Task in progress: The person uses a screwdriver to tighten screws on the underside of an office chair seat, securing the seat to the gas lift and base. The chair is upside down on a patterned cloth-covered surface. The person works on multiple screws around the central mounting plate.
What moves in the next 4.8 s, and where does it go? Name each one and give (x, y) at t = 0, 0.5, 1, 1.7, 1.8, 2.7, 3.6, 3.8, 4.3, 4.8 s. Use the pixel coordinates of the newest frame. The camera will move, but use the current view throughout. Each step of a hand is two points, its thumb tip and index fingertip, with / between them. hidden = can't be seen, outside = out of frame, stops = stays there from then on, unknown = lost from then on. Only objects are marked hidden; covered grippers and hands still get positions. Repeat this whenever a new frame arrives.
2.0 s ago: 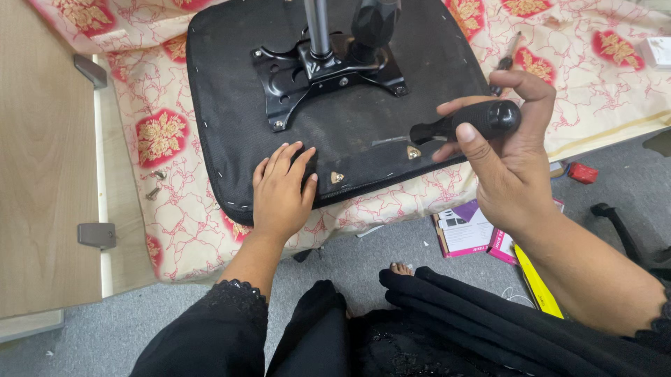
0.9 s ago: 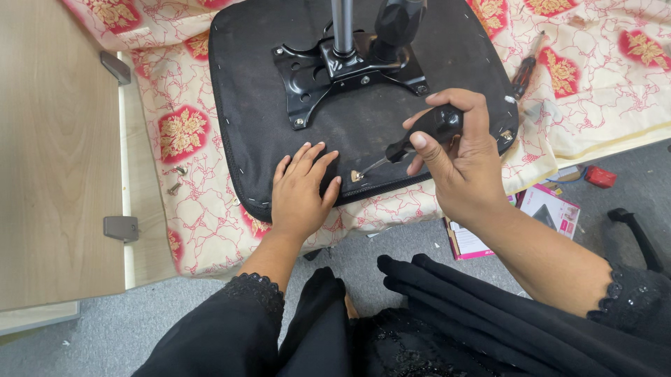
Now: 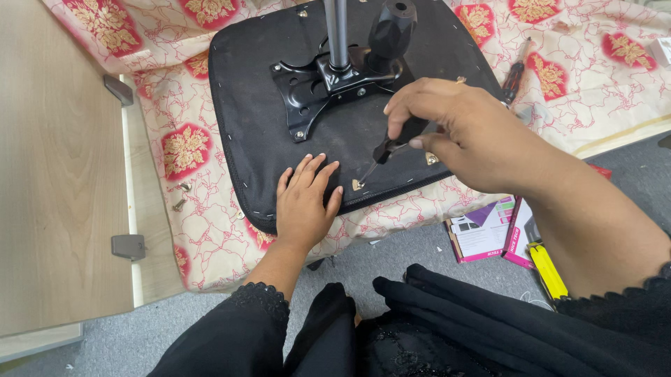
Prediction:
black-handled screwdriver: (392, 140) (379, 141) (378, 149) hidden hidden hidden (371, 175) (370, 172) (368, 164) (367, 155)
right hand: (414, 144)/(397, 133) (386, 139)/(383, 114) (373, 141)/(386, 114) (344, 149)/(363, 110) (355, 150)/(379, 111) (349, 145)/(344, 108) (366, 165)/(344, 143) (361, 181)/(346, 156) (378, 173)/(375, 138) (360, 159)/(353, 144)

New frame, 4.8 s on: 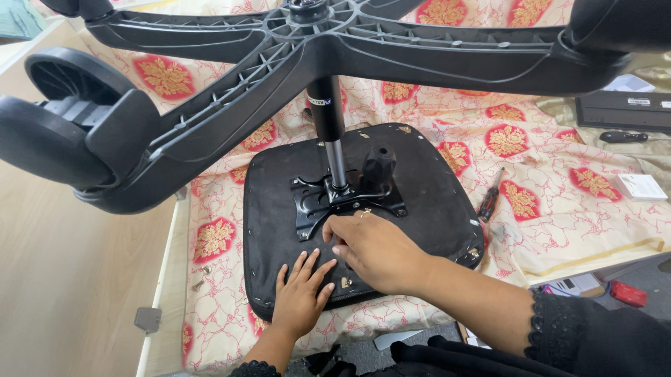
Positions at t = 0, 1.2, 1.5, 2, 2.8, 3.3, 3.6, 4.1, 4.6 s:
black-handled screwdriver: (344, 249) (349, 244) (350, 244) (353, 255) (350, 266) (353, 259) (356, 264) (352, 262) (350, 252)
right hand: (339, 252)/(334, 241) (338, 248)/(350, 225) (339, 259)/(344, 233) (343, 237)/(339, 219) (362, 267)/(354, 262) (350, 253)/(343, 226) (357, 262)/(356, 239) (341, 242)/(336, 240) (338, 257)/(340, 240)

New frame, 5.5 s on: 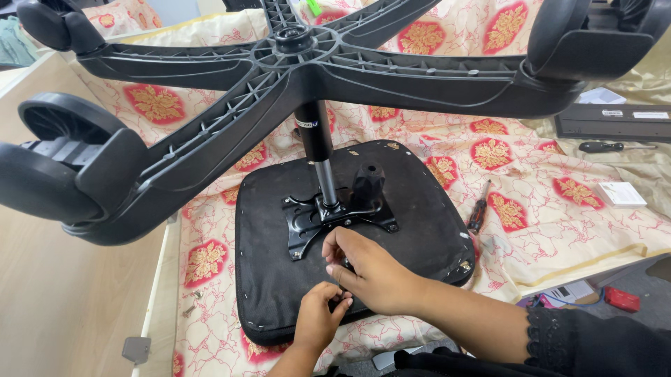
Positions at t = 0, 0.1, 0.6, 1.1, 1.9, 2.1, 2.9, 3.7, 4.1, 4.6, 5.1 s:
black-handled screwdriver: (347, 265) (345, 270) (345, 274) (331, 301) (342, 263) (342, 269) (344, 257) (342, 265) (343, 258) (343, 261) (334, 271)
right hand: (329, 268)/(329, 255) (329, 270)/(329, 252) (350, 270)/(335, 260) (313, 276)/(319, 255) (342, 273)/(334, 261) (329, 274)/(327, 267) (336, 271)/(339, 239) (329, 275)/(336, 255) (331, 269)/(336, 240) (335, 263)/(332, 237) (325, 278)/(326, 264)

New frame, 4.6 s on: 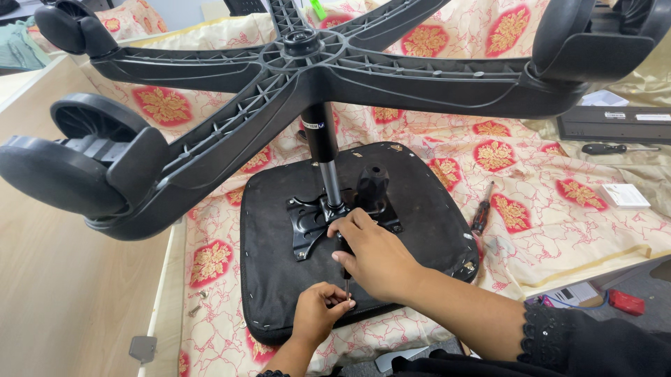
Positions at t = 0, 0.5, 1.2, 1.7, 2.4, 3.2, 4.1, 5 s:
black-handled screwdriver: (346, 257) (337, 266) (345, 258) (338, 253) (336, 253) (335, 252) (340, 252) (333, 266)
left hand: (353, 304)/(348, 298) (352, 304)/(345, 298) (343, 310)/(338, 284) (341, 315)/(326, 275) stops
right hand: (338, 259)/(335, 233) (328, 272)/(329, 259) (341, 257)/(330, 241) (325, 259)/(324, 243) (330, 280)/(323, 270) (333, 262)/(326, 244) (315, 249)/(334, 232) (327, 268)/(329, 257)

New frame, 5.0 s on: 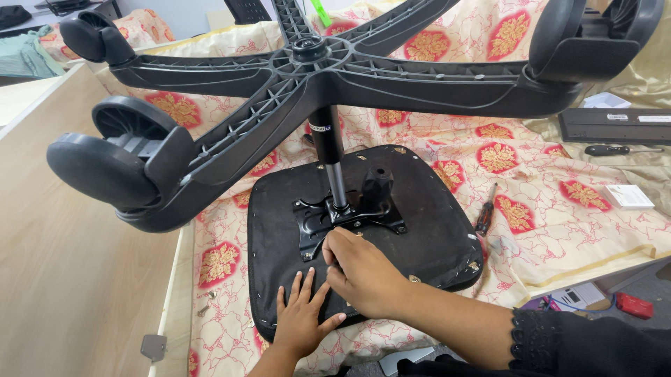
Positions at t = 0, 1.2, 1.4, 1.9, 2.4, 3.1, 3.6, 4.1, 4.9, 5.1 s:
black-handled screwdriver: (339, 268) (345, 256) (348, 259) (349, 269) (349, 265) (343, 278) (351, 256) (351, 281) (360, 254) (353, 252)
right hand: (332, 270)/(335, 259) (328, 258)/(331, 248) (340, 260)/(350, 240) (351, 273)/(350, 275) (337, 274)/(340, 259) (347, 279)/(344, 281) (342, 254)/(339, 236) (362, 280)/(350, 284) (344, 258)/(349, 231) (339, 259)/(341, 246)

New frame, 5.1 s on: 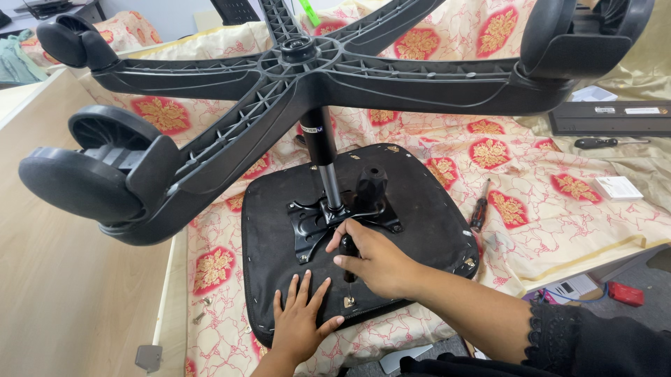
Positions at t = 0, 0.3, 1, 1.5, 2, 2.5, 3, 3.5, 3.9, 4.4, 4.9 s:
black-handled screwdriver: (349, 254) (352, 258) (348, 269) (344, 264) (356, 269) (347, 256) (358, 263) (349, 262) (346, 257) (353, 268) (356, 255)
right hand: (336, 261)/(337, 249) (331, 258)/(343, 243) (340, 276)/(347, 248) (328, 268)/(327, 251) (345, 251)/(356, 240) (340, 267)/(340, 256) (352, 249)/(355, 226) (357, 260)/(344, 264) (338, 263)/(334, 251) (351, 268)/(346, 252) (350, 260)/(341, 246)

